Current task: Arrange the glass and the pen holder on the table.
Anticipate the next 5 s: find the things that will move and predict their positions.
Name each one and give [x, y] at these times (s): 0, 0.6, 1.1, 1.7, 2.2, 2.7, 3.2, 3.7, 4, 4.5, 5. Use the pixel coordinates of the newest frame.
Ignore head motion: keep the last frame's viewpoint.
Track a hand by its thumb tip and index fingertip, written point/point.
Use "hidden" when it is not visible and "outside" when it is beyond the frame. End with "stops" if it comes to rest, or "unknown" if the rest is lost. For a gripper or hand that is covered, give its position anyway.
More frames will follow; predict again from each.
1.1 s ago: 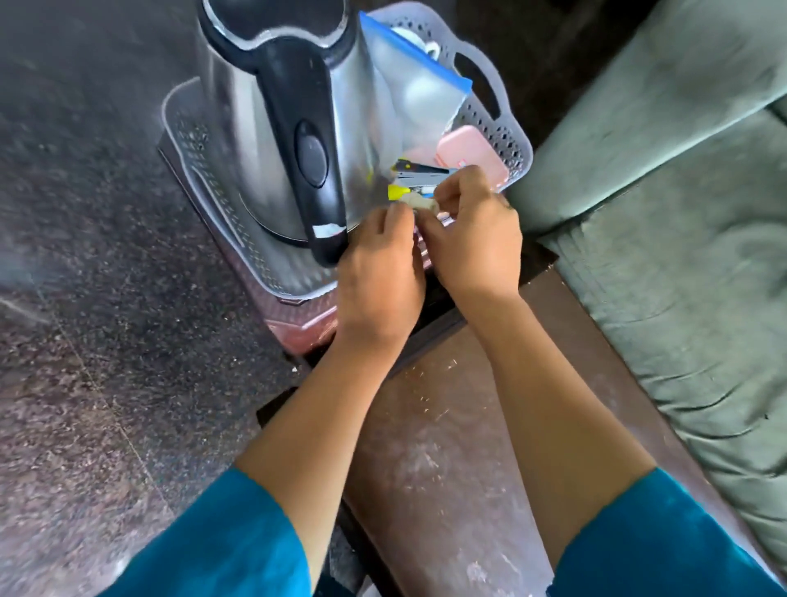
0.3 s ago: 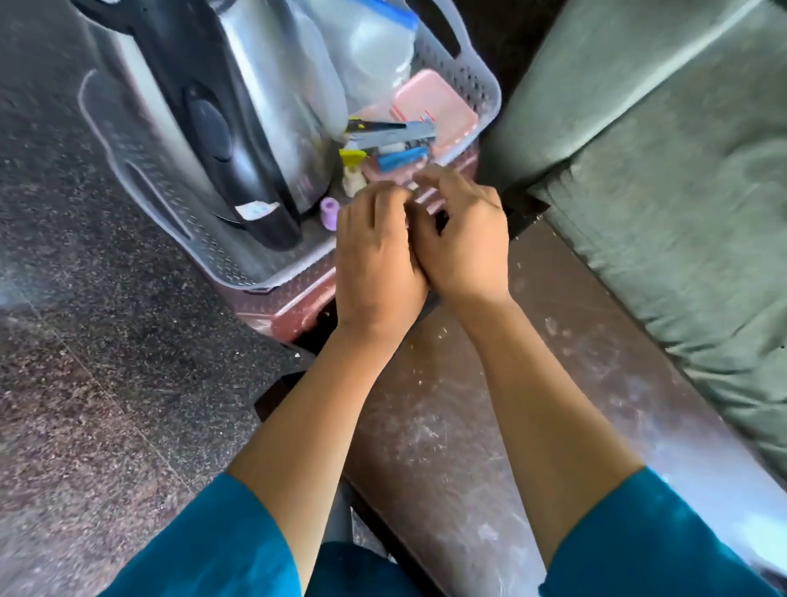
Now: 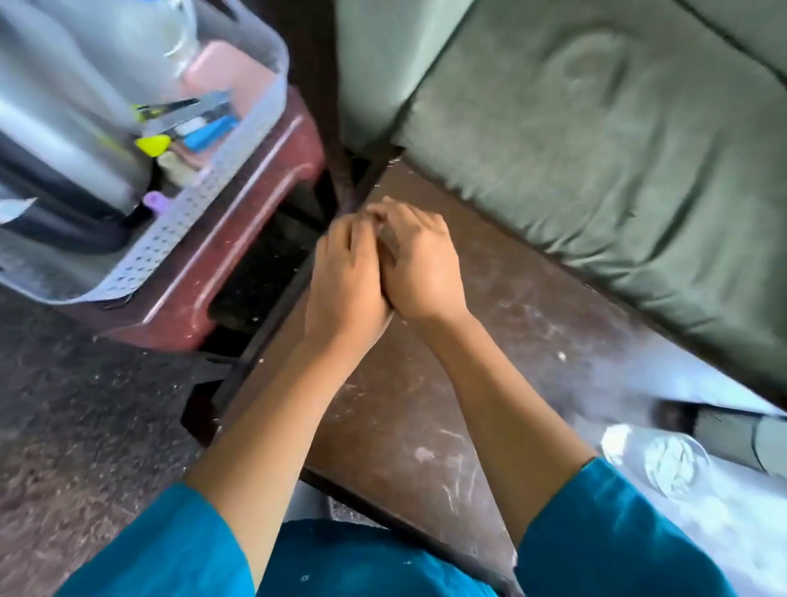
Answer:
clear drinking glass: [658, 459] [658, 459] [658, 459] [658, 459] [658, 459] [655, 460] [565, 389] [530, 370] [536, 373] [517, 361] [517, 361]
left hand: [380, 264]/[369, 230] [682, 523]/[704, 461] outside outside [651, 505]/[691, 415] [622, 461]/[657, 420] [535, 403]/[568, 353] [511, 393]/[542, 341] [540, 415]/[560, 329] [684, 480]/[705, 403] [712, 454]/[747, 397]
right hand: [383, 233]/[373, 208] [718, 518]/[705, 470] outside outside [659, 508]/[752, 482] [640, 479]/[686, 448] [558, 415]/[598, 372] [521, 398]/[561, 354] [536, 414]/[590, 360] [675, 459]/[735, 456] [712, 448]/[750, 445]

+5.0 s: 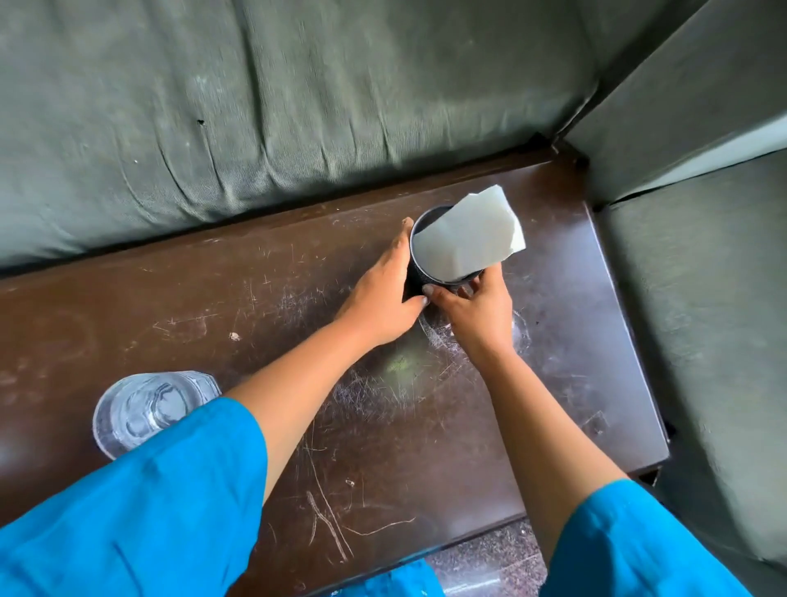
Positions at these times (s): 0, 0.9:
black mesh pen holder with white paper: [448, 250] [280, 360]
left hand: [427, 296]/[407, 215] [266, 404]/[251, 323]
right hand: [425, 290]/[462, 250] [288, 404]/[303, 363]

